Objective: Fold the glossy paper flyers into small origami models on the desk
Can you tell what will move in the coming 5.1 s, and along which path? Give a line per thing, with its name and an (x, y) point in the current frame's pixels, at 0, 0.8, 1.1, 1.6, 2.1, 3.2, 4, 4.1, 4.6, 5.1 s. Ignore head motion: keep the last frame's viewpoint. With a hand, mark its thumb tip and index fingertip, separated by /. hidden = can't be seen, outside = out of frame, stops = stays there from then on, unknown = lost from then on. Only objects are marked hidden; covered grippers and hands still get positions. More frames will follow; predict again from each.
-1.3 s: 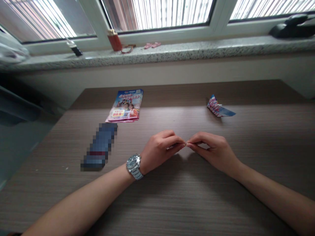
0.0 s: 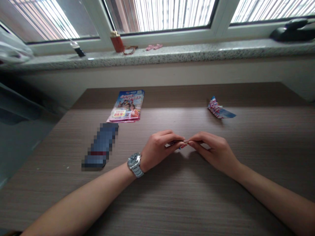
small folded glossy flyer: (185, 144) (186, 144) (185, 142) (186, 139) (186, 137) (186, 143) (187, 139) (187, 139) (187, 138) (184, 138)
left hand: (184, 145)/(185, 142) (185, 145)/(186, 143) (181, 143)/(183, 141) (181, 144)/(184, 138) (177, 142)/(183, 137) (182, 165)/(190, 149) (183, 167)/(191, 148) (183, 167)/(191, 149) (183, 167)/(190, 147) (185, 163)/(191, 145)
right hand: (192, 144)/(190, 145) (192, 145)/(189, 146) (194, 143)/(191, 143) (196, 142)/(192, 141) (198, 140)/(191, 137) (192, 154)/(184, 135) (196, 144)/(190, 127) (196, 144)/(191, 126) (197, 143)/(192, 125) (196, 147)/(185, 136)

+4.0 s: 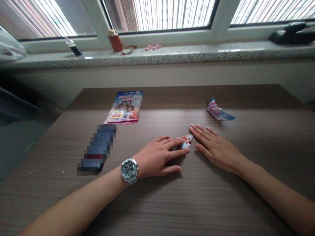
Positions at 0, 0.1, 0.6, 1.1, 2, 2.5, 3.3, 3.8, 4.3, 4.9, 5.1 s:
small folded glossy flyer: (187, 142) (187, 142) (187, 141) (183, 141) (181, 138) (181, 140) (183, 143) (183, 147) (186, 143) (188, 145) (189, 144)
left hand: (182, 170)/(190, 151) (182, 171)/(190, 152) (183, 171)/(190, 150) (185, 166)/(191, 148) (182, 155)/(183, 141) (180, 154)/(182, 143) (180, 151)/(184, 145) (184, 152)/(187, 146) (184, 151)/(187, 141) (189, 155)/(192, 144) (187, 153)/(190, 143)
right hand: (196, 147)/(190, 129) (196, 147)/(190, 129) (196, 146)/(192, 127) (195, 150)/(184, 139) (195, 151)/(184, 140) (195, 152)/(183, 142) (195, 150)/(185, 146) (196, 151)/(187, 148) (195, 149)/(193, 135) (190, 152)/(187, 144) (191, 151)/(187, 145)

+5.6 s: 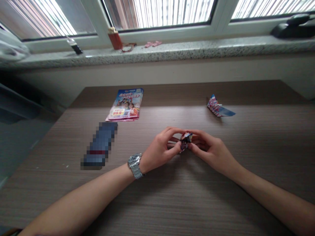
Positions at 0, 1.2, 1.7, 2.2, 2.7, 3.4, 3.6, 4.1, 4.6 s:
left hand: (183, 146)/(188, 134) (186, 144)/(183, 138) (184, 145)/(184, 128) (184, 141)/(185, 137) (184, 140)/(184, 138) (183, 139)/(183, 137) (183, 141)/(184, 138) (183, 141)/(183, 140) (184, 142)/(184, 141)
right hand: (190, 146)/(186, 134) (192, 147)/(184, 143) (188, 147)/(188, 139) (188, 151)/(187, 143) (185, 152)/(184, 149) (189, 147)/(186, 145) (190, 146)/(186, 143) stops

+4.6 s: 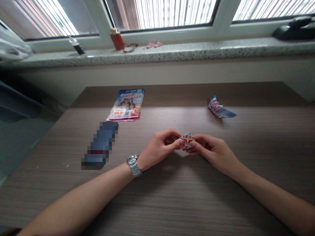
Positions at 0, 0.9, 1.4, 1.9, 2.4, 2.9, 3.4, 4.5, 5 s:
small folded glossy flyer: (188, 142) (187, 144) (185, 149) (183, 153) (185, 153) (187, 145) (186, 141) (187, 143) (188, 144)
left hand: (185, 143)/(185, 142) (185, 143)/(184, 143) (185, 143)/(185, 144) (186, 145)/(184, 148) (188, 144)/(185, 146) (185, 144)/(183, 145) (186, 146)/(185, 143) (184, 140)/(184, 142) (187, 146)/(187, 145)
right hand: (191, 145)/(186, 143) (191, 144)/(186, 144) (189, 149)/(184, 151) (187, 151)/(183, 155) (189, 148)/(185, 153) (190, 145)/(186, 145) (190, 144)/(188, 143) (188, 148)/(187, 146) (191, 143)/(189, 144)

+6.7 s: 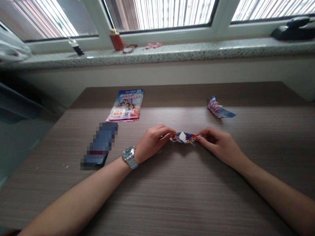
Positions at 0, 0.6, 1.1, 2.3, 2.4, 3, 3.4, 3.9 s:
left hand: (172, 136)/(176, 136) (174, 143)/(177, 142) (180, 149)/(181, 145) (178, 146)/(179, 144) (179, 148)/(180, 144) (178, 144)/(178, 145) (177, 143)/(180, 136) (178, 139)/(179, 136)
right hand: (197, 139)/(197, 139) (194, 148)/(186, 141) (193, 148)/(188, 145) (190, 146)/(185, 145) (190, 146)/(185, 145) (191, 144)/(188, 146) (189, 143)/(191, 140) (189, 141)/(185, 138)

